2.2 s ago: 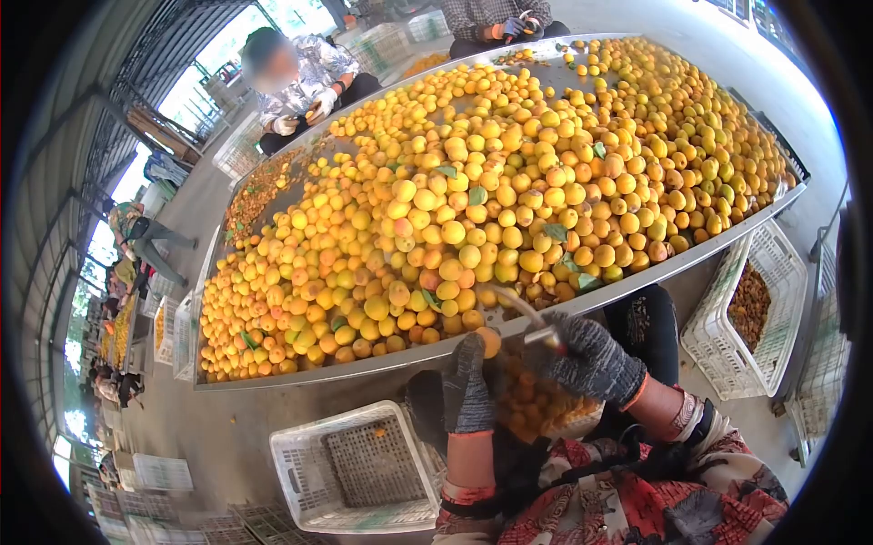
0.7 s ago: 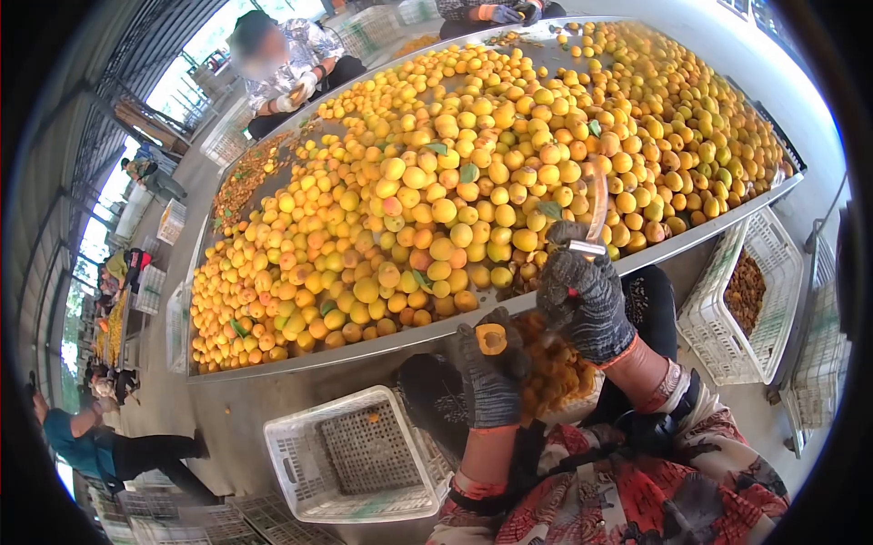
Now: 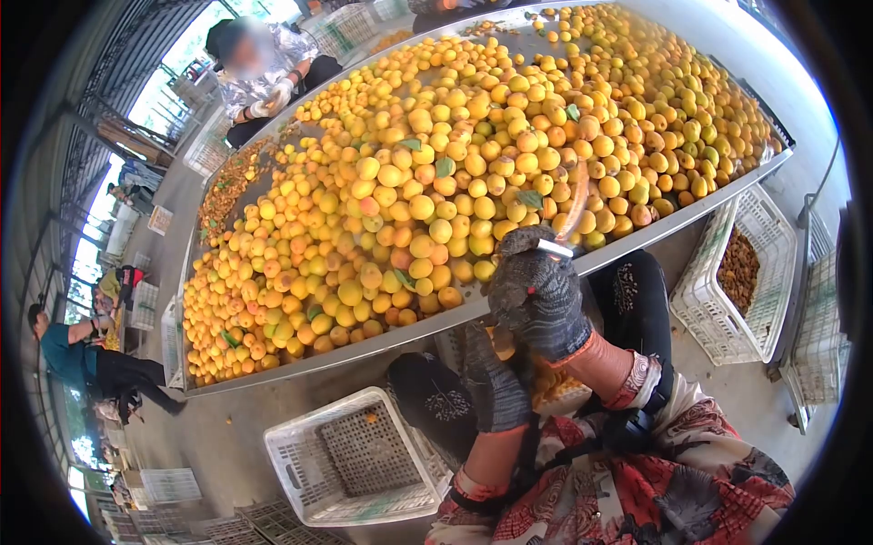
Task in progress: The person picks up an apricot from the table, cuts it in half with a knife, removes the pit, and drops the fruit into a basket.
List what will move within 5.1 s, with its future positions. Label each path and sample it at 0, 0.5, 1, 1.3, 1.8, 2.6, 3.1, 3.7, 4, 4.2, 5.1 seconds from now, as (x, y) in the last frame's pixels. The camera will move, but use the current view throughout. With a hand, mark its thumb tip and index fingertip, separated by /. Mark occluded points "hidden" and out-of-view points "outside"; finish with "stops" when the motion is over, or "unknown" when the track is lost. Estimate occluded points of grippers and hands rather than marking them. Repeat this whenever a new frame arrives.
curved knife with red handle: (557, 248) (548, 241) (494, 337) (513, 312) (580, 211) (501, 328) (485, 350) (484, 343) (487, 339) (483, 341) (493, 333)
orange apricot: (502, 342) (499, 345) (489, 343) (484, 343) hidden hidden hidden hidden hidden hidden hidden
left hand: (473, 328)/(488, 311) (488, 324)/(500, 314) (460, 318)/(481, 310) (468, 328)/(483, 320) (492, 333)/(496, 326) (433, 337)/(450, 313) (431, 352)/(457, 316) (438, 344)/(460, 313) (447, 341)/(449, 315) (443, 335)/(447, 313) (452, 326)/(460, 316)
right hand: (529, 265)/(512, 248) (523, 259)/(510, 245) (493, 341)/(479, 318) (512, 334)/(506, 303) (584, 237)/(580, 205) (518, 362)/(506, 329) (492, 379)/(481, 346) (493, 383)/(475, 353) (510, 369)/(483, 353) (497, 383)/(479, 356) (511, 381)/(486, 344)

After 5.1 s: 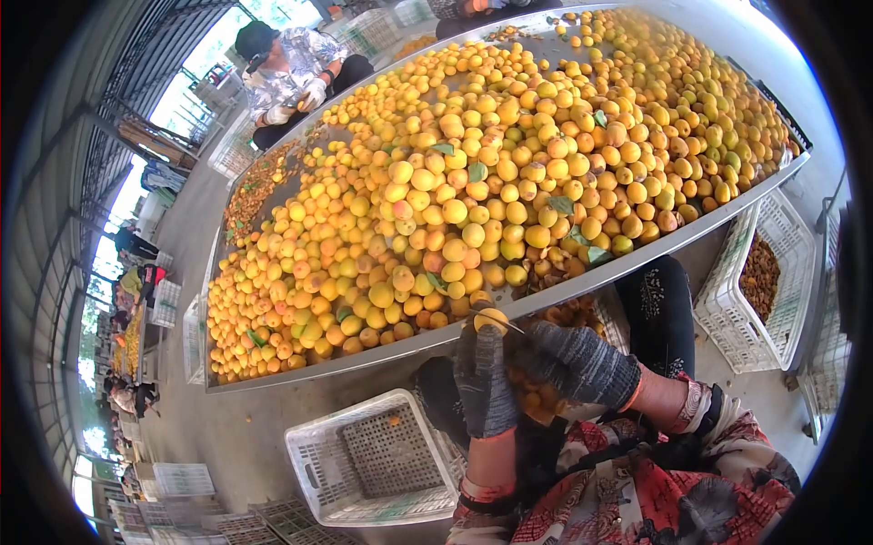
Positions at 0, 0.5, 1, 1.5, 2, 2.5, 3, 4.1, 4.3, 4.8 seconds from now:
curved knife with red handle: (527, 335) (523, 332) (527, 329) (517, 342) (522, 345) (517, 346) (530, 335) (556, 336) (557, 330) (620, 247)
yellow-orange apricot: (490, 323) (494, 323) (492, 318) (489, 328) (494, 331) (494, 336) (507, 354) (522, 341) (521, 333) (516, 342)
left hand: (489, 327)/(495, 319) (494, 329)/(496, 322) (493, 326)/(489, 315) (484, 333)/(492, 327) (488, 331)/(492, 332) (496, 337)/(495, 331) (490, 346)/(503, 341) (513, 354)/(509, 341) (518, 343)/(513, 327) (503, 343)/(511, 325)
right hand: (543, 382)/(520, 346) (543, 378)/(520, 344) (546, 376)/(519, 345) (534, 388)/(515, 354) (535, 390)/(516, 355) (532, 387)/(510, 361) (531, 368)/(510, 325) (536, 356)/(519, 322) (536, 353)/(518, 324) (598, 238)/(576, 211)

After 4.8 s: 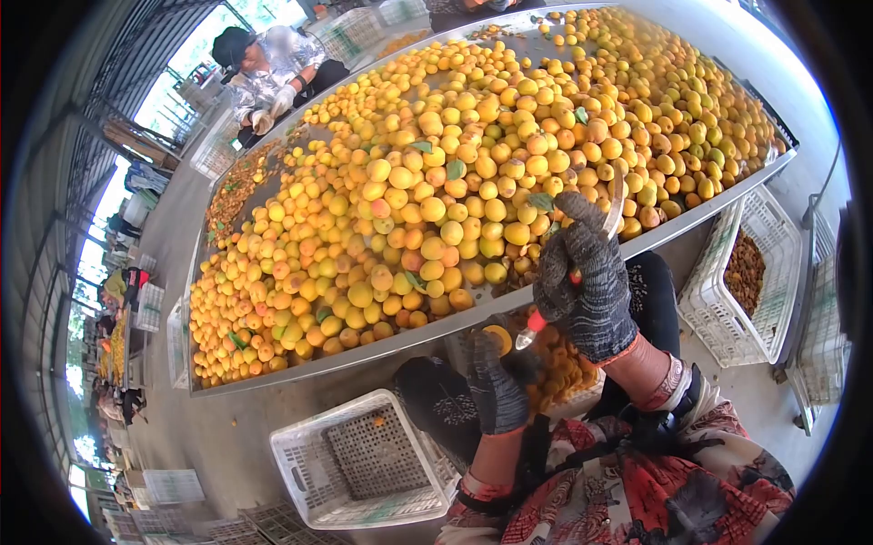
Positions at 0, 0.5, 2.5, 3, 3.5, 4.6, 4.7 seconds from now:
curved knife with red handle: (600, 243) (602, 259) (580, 266) (572, 278) (573, 249) (529, 318) (515, 342)
yellow-orange apricot: (496, 341) (508, 343) (505, 350) (508, 353) (503, 354) (483, 355) hidden
left hand: (482, 342)/(490, 323) (500, 344)/(505, 331) (505, 332)/(517, 311) (499, 334)/(497, 317) (514, 344)/(478, 325) (481, 335)/(474, 321) (464, 334)/(474, 317)
right hand: (577, 233)/(554, 206) (574, 252)/(552, 216) (532, 295)/(519, 269) (537, 288)/(528, 258) (544, 255)/(528, 239) (511, 340)/(496, 300) (502, 359)/(485, 320)

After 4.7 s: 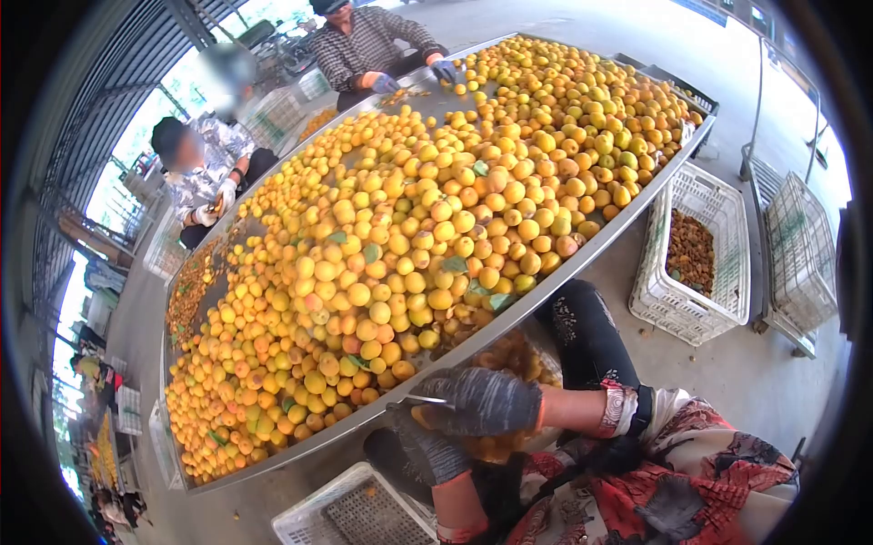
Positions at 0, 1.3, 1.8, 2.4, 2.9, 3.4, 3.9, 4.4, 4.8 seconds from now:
curved knife with red handle: (445, 403) (451, 414) (481, 275) (465, 260) (478, 349) (477, 440) (428, 430) (445, 420) (432, 415)
yellow apricot: hidden hidden hidden (438, 272) (389, 401) (372, 417) (382, 420) (400, 417) (399, 416)
left hand: (405, 403)/(414, 385) (415, 400)/(427, 388) (462, 416)/(455, 396) (444, 393)/(435, 374) (386, 413)/(392, 390) (359, 429)/(371, 398) (368, 435)/(382, 400) (399, 429)/(390, 401) (403, 423)/(395, 401)
right hand: (436, 420)/(413, 390) (455, 422)/(440, 414) (468, 295)/(461, 271) (451, 289)/(435, 250) (459, 363)/(450, 353) (477, 450)/(473, 445) (442, 450)/(422, 426) (459, 451)/(438, 434) (451, 442)/(425, 429)

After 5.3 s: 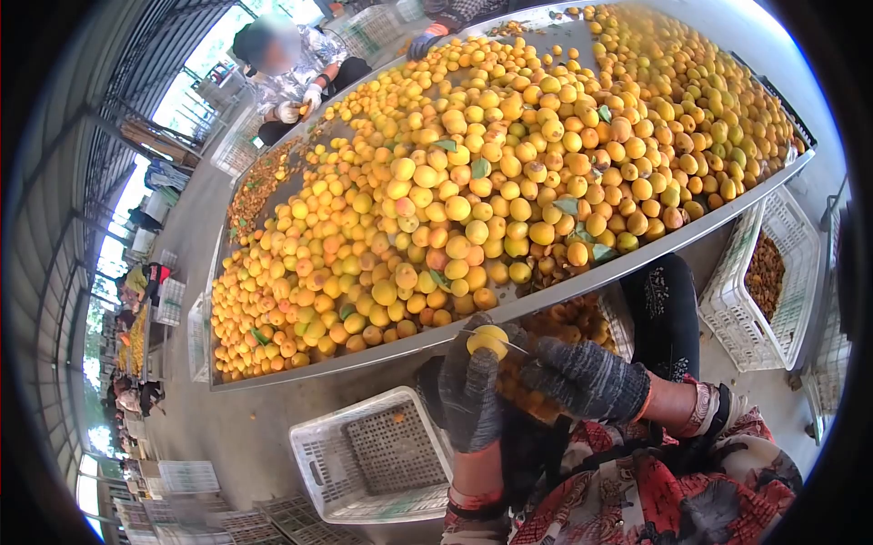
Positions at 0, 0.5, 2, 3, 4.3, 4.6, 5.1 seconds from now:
curved knife with red handle: (531, 356) (537, 352) (560, 343) (563, 325) (570, 306) (616, 256) (619, 294)
yellow apricot: (487, 343) (495, 338) (482, 341) (532, 352) (495, 348) (529, 365) (538, 368)
left hand: (486, 350)/(485, 327) (500, 349)/(497, 329) (475, 344)/(489, 333) (510, 365)/(508, 353) (486, 347)/(486, 328) (498, 354)/(520, 339) (506, 356)/(536, 347)
right hand: (545, 390)/(523, 365) (545, 387)/(529, 351) (562, 377)/(547, 343) (555, 361)/(540, 335) (555, 315)/(543, 310) (605, 267)/(574, 249) (596, 282)/(567, 269)

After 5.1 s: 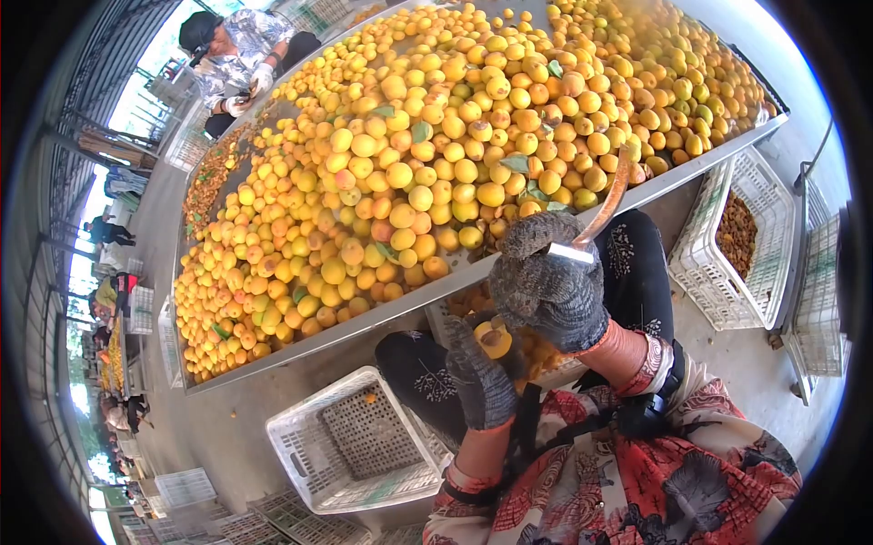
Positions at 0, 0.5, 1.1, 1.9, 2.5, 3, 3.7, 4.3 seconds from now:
curved knife with red handle: (573, 252) (552, 242) (546, 248) (542, 228) (539, 222) (483, 294) (534, 204) (487, 267)
yellow apricot: (492, 339) (499, 341) (508, 327) (500, 315) (493, 310) hidden hidden hidden
left hand: (454, 328)/(490, 316) (473, 326)/(487, 320) (500, 320)/(475, 294) (478, 290)/(477, 284) (458, 278)/(483, 272) (434, 278)/(466, 267) (482, 301)/(484, 298) (441, 307)/(445, 289)
right hand: (543, 240)/(511, 228) (526, 248)/(502, 233) (519, 243)/(505, 228) (532, 214)/(529, 207) (531, 199)/(525, 193) (476, 310)/(467, 293) (528, 228)/(523, 197) (491, 294)/(477, 270)

